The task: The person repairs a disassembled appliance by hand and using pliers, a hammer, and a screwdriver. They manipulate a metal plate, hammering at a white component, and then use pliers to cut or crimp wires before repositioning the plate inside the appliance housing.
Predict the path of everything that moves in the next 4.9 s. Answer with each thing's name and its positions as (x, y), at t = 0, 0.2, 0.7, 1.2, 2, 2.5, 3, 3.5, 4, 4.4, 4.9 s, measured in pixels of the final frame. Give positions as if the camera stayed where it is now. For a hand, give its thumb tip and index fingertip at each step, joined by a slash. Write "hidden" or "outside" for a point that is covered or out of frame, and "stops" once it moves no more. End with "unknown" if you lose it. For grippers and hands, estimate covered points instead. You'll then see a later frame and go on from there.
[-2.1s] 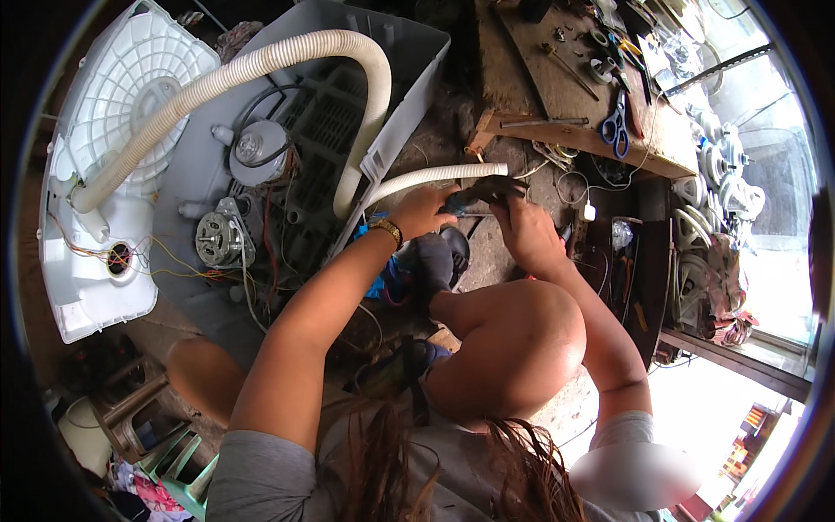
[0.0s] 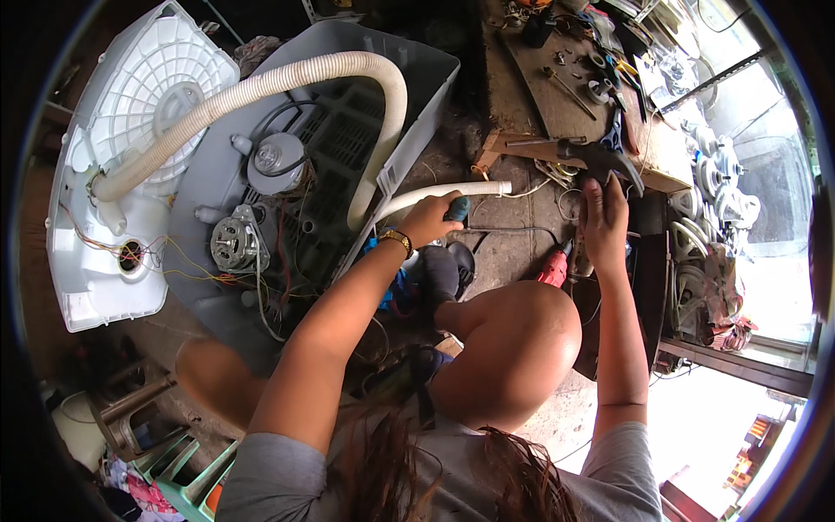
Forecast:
claw hammer: (596, 180) (583, 192) (518, 194) (529, 174) (567, 170) (550, 205) (541, 200) (527, 187) (506, 200) (513, 201) (516, 212)
teal-handled screwdriver: (457, 210) (451, 210) (462, 205) (458, 207) (421, 229) (454, 212) (455, 219) (452, 215) (457, 219) (461, 217) (460, 211)
left hand: (460, 226)/(457, 203) (457, 227)/(454, 202) (463, 223)/(460, 199) (460, 224)/(458, 206) (419, 241)/(420, 217) (461, 224)/(458, 202) (462, 230)/(461, 207) (461, 224)/(460, 207) (462, 226)/(461, 205) (468, 229)/(469, 207) (463, 232)/(464, 210)
right hand: (587, 180)/(580, 181) (575, 193)/(569, 195) (512, 201)/(521, 200) (517, 178)/(526, 178) (565, 174)/(557, 179) (546, 204)/(543, 217) (536, 200)/(537, 213) (518, 193)/(527, 196) (502, 206)/(515, 210) (505, 207)/(517, 207) (533, 209)/(542, 208)

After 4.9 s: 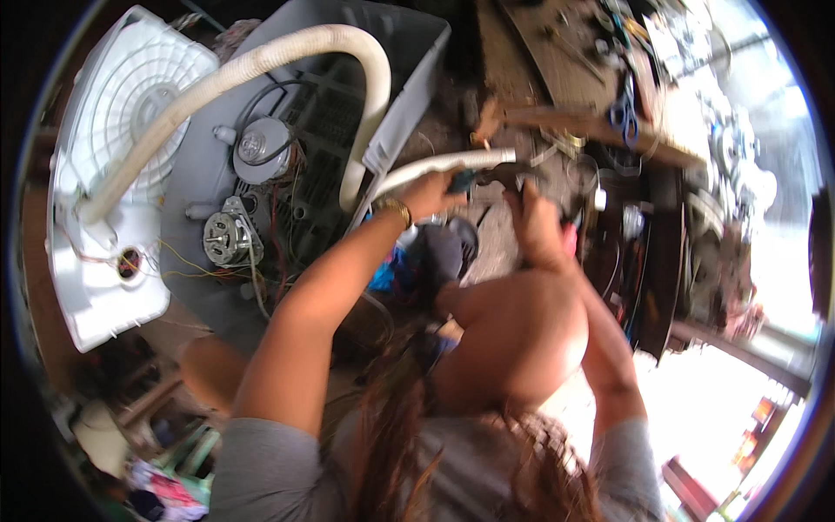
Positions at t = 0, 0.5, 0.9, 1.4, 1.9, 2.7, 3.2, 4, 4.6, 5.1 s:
claw hammer: (517, 187) (577, 166) (514, 165) (685, 150) (615, 145) (532, 98) (564, 176) hidden hidden hidden
teal-handled screwdriver: (459, 183) (458, 180) (457, 181) (459, 181) (446, 167) (452, 182) (418, 216) (509, 254) stops
metal plate with center hole: (408, 232) (408, 232) (408, 232) (408, 232) (408, 232) hidden hidden (413, 237) (414, 250) (354, 230)
dark round metal hub: hidden hidden hidden hidden hidden hidden hidden hidden (427, 221) (485, 162)
left hand: (462, 208)/(461, 184) (464, 196)/(461, 173) (464, 195)/(456, 170) (464, 198)/(461, 172) (449, 183)/(447, 158) (457, 197)/(451, 170) (414, 230)/(413, 205) (403, 230)/(403, 220) (387, 239)/(390, 236) (376, 198)/(388, 193)
right hand: (535, 183)/(546, 182) (569, 168)/(569, 171) (506, 172)/(519, 173) (610, 127)/(613, 122) (610, 145)/(601, 153) (535, 118)/(532, 125) (546, 169)/(548, 168) (518, 264)/(532, 258) (423, 212)/(415, 215) (481, 138)/(472, 148)

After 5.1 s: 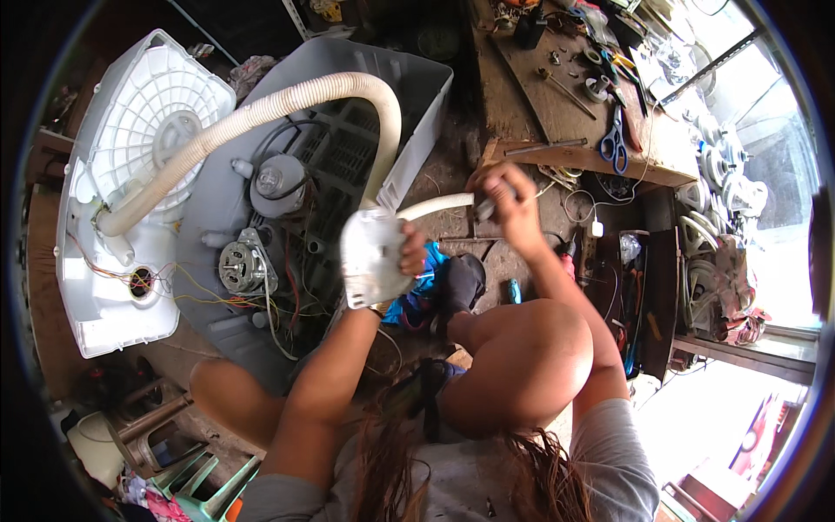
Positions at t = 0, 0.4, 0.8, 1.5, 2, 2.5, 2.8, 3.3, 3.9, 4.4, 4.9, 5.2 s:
metal plate with center hole: (374, 258) (381, 287) (425, 292) (429, 323) (432, 325) (321, 268) (355, 272) (364, 293) (355, 300) (324, 342) (264, 358) (255, 355)
orange-and-black pliers: hidden hidden hidden hidden hidden (521, 323) (522, 320) (529, 318) (530, 319) (615, 279) (421, 341) (414, 338)
dark round metal hub: (493, 198) (495, 204) (570, 287) hidden hidden hidden hidden hidden hidden hidden hidden hidden
left hand: (394, 232)/(405, 227) (391, 248)/(409, 255) (396, 257)/(410, 255) (371, 288)/(382, 261) (374, 302)/(381, 269) (276, 267)/(269, 237) (311, 270)/(305, 239) (338, 297)/(323, 244) (334, 306)/(316, 255) (357, 360)/(364, 367) (332, 398)/(348, 395) (321, 399)/(335, 400)
right hand: (489, 177)/(482, 186) (507, 167)/(487, 173) (592, 273)/(582, 274) (530, 313)/(544, 301) (513, 325)/(528, 322) (514, 337)/(526, 333) (501, 332)/(515, 327) (525, 322)/(534, 324) (524, 322)/(533, 323) (592, 320)/(600, 268) (440, 378)/(430, 338) (423, 368)/(418, 344)

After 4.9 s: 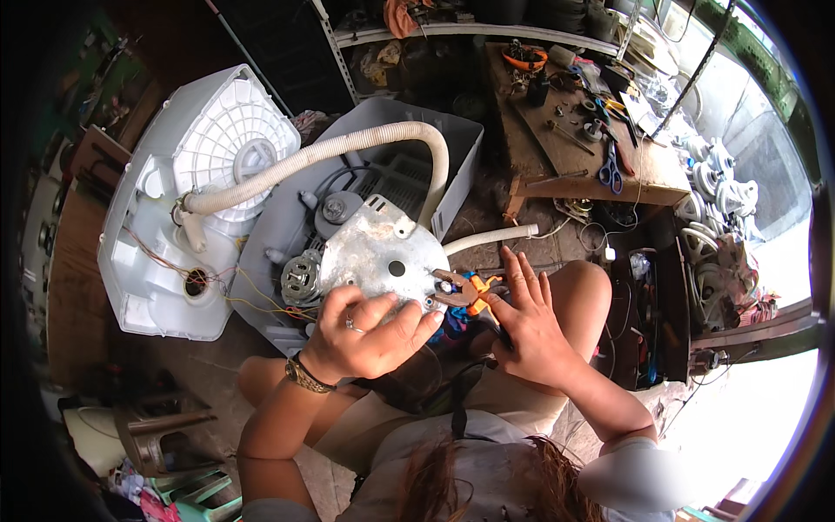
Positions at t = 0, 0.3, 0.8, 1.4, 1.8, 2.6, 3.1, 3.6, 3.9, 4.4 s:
metal plate with center hole: (384, 258) (377, 257) (373, 264) (377, 261) (384, 259) (352, 296) (364, 296) (371, 296) (344, 285) (358, 290)
orange-and-black pliers: (476, 295) (470, 297) (463, 299) (468, 297) (497, 285) (433, 305) (445, 303) (468, 305) (487, 281) (443, 301)
left hand: (413, 324)/(428, 316) (403, 327)/(416, 322) (405, 327)/(412, 323) (397, 307)/(394, 270) (393, 299)/(403, 267) (382, 318)/(373, 288) (394, 322)/(384, 294) (389, 328)/(383, 294) (354, 299)/(363, 269) (379, 314)/(373, 283)
right hand: (491, 328)/(483, 290) (476, 325)/(473, 299) (485, 327)/(474, 298) (480, 320)/(471, 273) (490, 331)/(485, 289) (448, 337)/(442, 300) (459, 321)/(458, 280) (466, 350)/(456, 320) (497, 325)/(478, 287) (464, 331)/(452, 299)

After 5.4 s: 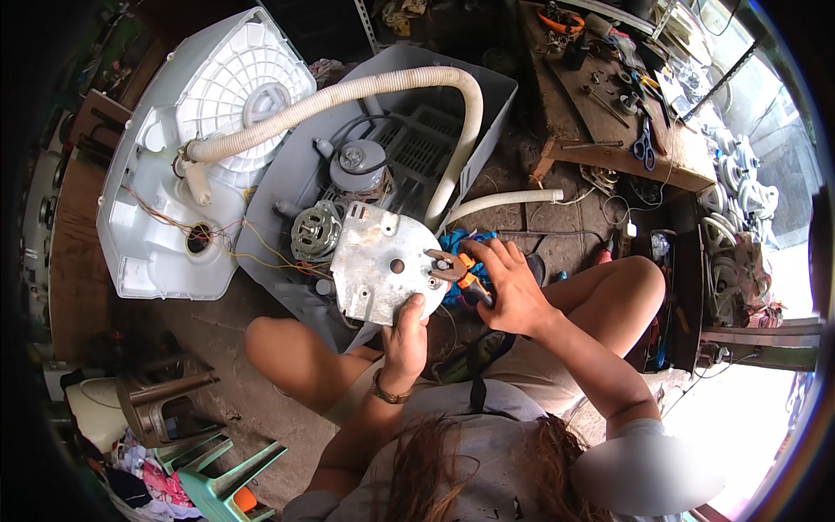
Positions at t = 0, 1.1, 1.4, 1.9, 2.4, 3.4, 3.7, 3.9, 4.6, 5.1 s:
metal plate with center hole: (388, 265) (363, 238) (381, 249) (391, 260) (384, 268) (379, 285) (391, 285) (389, 275) (404, 278) (423, 231)
orange-and-black pliers: (467, 274) (488, 283) (517, 278) (526, 260) (476, 283) (453, 281) (460, 276) (462, 266) (469, 309) (477, 274)
left hand: (417, 296)/(413, 265) (373, 265)/(389, 237) (385, 267)/(401, 237) (402, 278)/(423, 247) (428, 303)/(425, 267) (427, 312)/(405, 258) (425, 319)/(422, 279) (430, 297)/(433, 268) (434, 332)/(453, 304) (454, 264)/(457, 243)
right hand: (484, 296)/(476, 254) (497, 329)/(479, 287) (522, 261)/(510, 285) (521, 292)/(510, 272) (480, 324)/(465, 288) (464, 325)/(462, 279) (471, 305)/(469, 270) (474, 291)/(481, 244) (477, 364)/(473, 321) (479, 320)/(478, 278)

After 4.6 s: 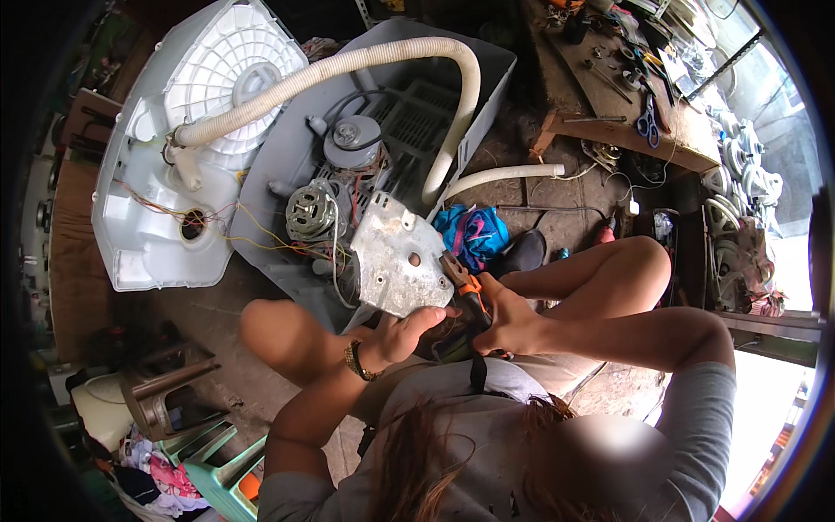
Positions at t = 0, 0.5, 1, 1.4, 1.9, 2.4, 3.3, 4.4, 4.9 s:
metal plate with center hole: (401, 256) (419, 206) (528, 157) (502, 211) (479, 219) stops
orange-and-black pliers: (468, 287) (477, 250) (575, 166) (532, 214) (511, 240) stops
left hand: (432, 312)/(452, 281) (452, 240)/(455, 218) (466, 280)/(463, 262) (446, 299)/(445, 286) (503, 249)/(500, 251) (514, 240)/(530, 265) (501, 245)/(532, 255) (506, 246)/(530, 267) (509, 253)/(525, 256)
right hand: (478, 345)/(473, 299) (479, 298)/(478, 254) (585, 194)/(583, 155) (545, 236)/(542, 213) (517, 258)/(521, 233) (517, 256)/(522, 236) (516, 255)/(522, 239) stops

